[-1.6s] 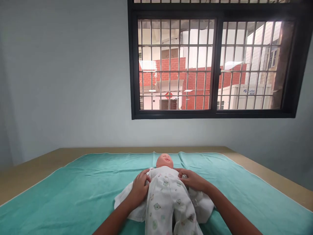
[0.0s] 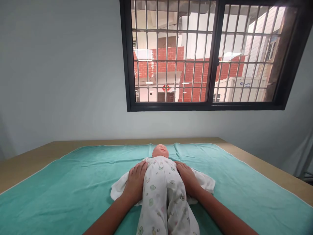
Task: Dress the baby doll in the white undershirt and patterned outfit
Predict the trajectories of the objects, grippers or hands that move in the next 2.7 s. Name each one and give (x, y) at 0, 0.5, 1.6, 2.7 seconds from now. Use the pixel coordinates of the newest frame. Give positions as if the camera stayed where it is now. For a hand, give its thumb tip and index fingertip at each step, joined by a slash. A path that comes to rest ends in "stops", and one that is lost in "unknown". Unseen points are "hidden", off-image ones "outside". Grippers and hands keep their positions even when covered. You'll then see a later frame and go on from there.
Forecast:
left hand: (146, 179)/(149, 164) (144, 173)/(147, 164) (145, 176)/(151, 164) (143, 166)/(144, 168)
right hand: (176, 176)/(174, 172) (177, 174)/(175, 172) (175, 176)/(169, 164) (171, 160)/(173, 162)

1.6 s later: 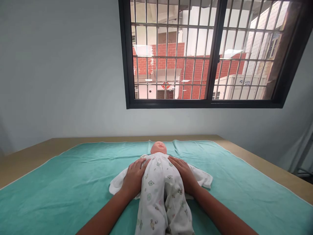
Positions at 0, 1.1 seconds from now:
white patterned baby pants: (162, 190) (161, 183)
left hand: (144, 172)/(150, 160) (142, 162)/(143, 164)
right hand: (173, 171)/(168, 160) (170, 156)/(171, 158)

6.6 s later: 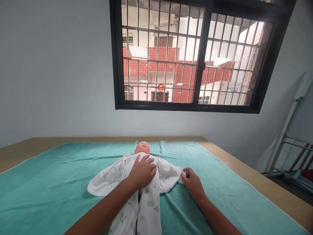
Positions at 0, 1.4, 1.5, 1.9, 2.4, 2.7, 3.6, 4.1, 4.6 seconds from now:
white patterned baby shirt: (144, 167) (138, 166) (138, 166) (143, 170) (140, 173) (136, 173) (139, 170) stops
left hand: (155, 167)/(156, 172) (143, 156)/(146, 149) (143, 157)/(148, 152) (136, 156)/(139, 157) (135, 157)/(139, 158) (118, 184)/(121, 186) unknown
right hand: (183, 173)/(184, 172) (146, 156)/(151, 161) (145, 161)/(151, 167) (155, 180)/(156, 178) (149, 211)/(146, 212) (155, 187)/(154, 187) (158, 175)/(160, 179) (155, 172)/(141, 180) (155, 173)/(141, 183)

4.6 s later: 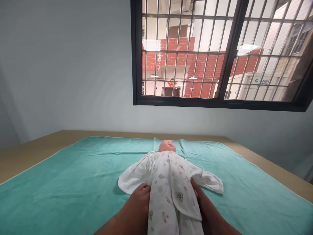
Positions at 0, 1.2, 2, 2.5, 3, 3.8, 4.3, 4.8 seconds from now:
white patterned baby shirt: (171, 174) (171, 179) (167, 180) (167, 181) (167, 180) (166, 176) (168, 177) (169, 180)
baby doll: (169, 172) (169, 172) (169, 174) (169, 175) (170, 175) (174, 178) stops
left hand: (162, 213)/(162, 211) (147, 157)/(147, 164) (131, 165)/(128, 169) (123, 162)/(121, 162) (114, 167)/(114, 165) (162, 150)/(162, 154) (165, 153)/(166, 157) (170, 151)/(169, 156)
right hand: (190, 178)/(172, 187) (190, 180)/(196, 199) (204, 172)/(202, 170) (218, 172)/(218, 172) (222, 172)/(222, 169) (167, 153)/(170, 158) (171, 149)/(172, 156) (171, 150)/(172, 156)

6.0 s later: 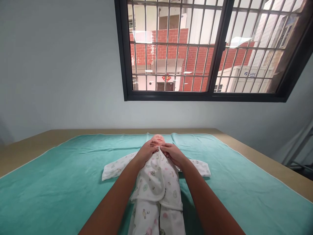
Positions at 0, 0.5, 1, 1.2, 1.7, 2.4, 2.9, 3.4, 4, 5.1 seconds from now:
left hand: (160, 146)/(160, 144) (159, 147)/(159, 143) (159, 148)/(159, 144) (158, 149)/(158, 144) (158, 150)/(160, 148) (155, 160)/(157, 159) (157, 155)/(156, 159) (157, 155)/(156, 160) (158, 157)/(158, 160) (153, 160)/(158, 158)
right hand: (161, 147)/(161, 150) (160, 151)/(159, 148) (160, 151)/(160, 150) (160, 152)/(162, 152) (160, 151)/(161, 151) (156, 160)/(163, 164) (162, 159)/(165, 164) (163, 159)/(162, 162) (160, 160)/(161, 163) (160, 161)/(161, 163)

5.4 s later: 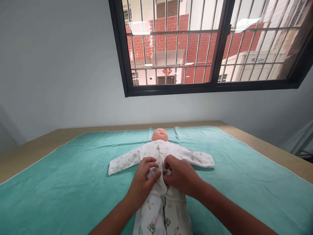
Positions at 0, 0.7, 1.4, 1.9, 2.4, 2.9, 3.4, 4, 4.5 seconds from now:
left hand: (158, 171)/(160, 168) (154, 183)/(157, 185) (155, 169)/(159, 170) (162, 164)/(160, 169) (165, 164)/(162, 170) (164, 164)/(162, 170) (164, 163)/(162, 169) (166, 167)/(164, 170) (162, 170)/(163, 171)
right hand: (165, 173)/(168, 170) (168, 171)/(172, 176) (166, 169)/(165, 172) (167, 170)/(166, 171) (169, 168)/(166, 167) (168, 169)/(164, 164) (168, 167)/(163, 163) (166, 171)/(162, 166) (165, 172)/(163, 165)

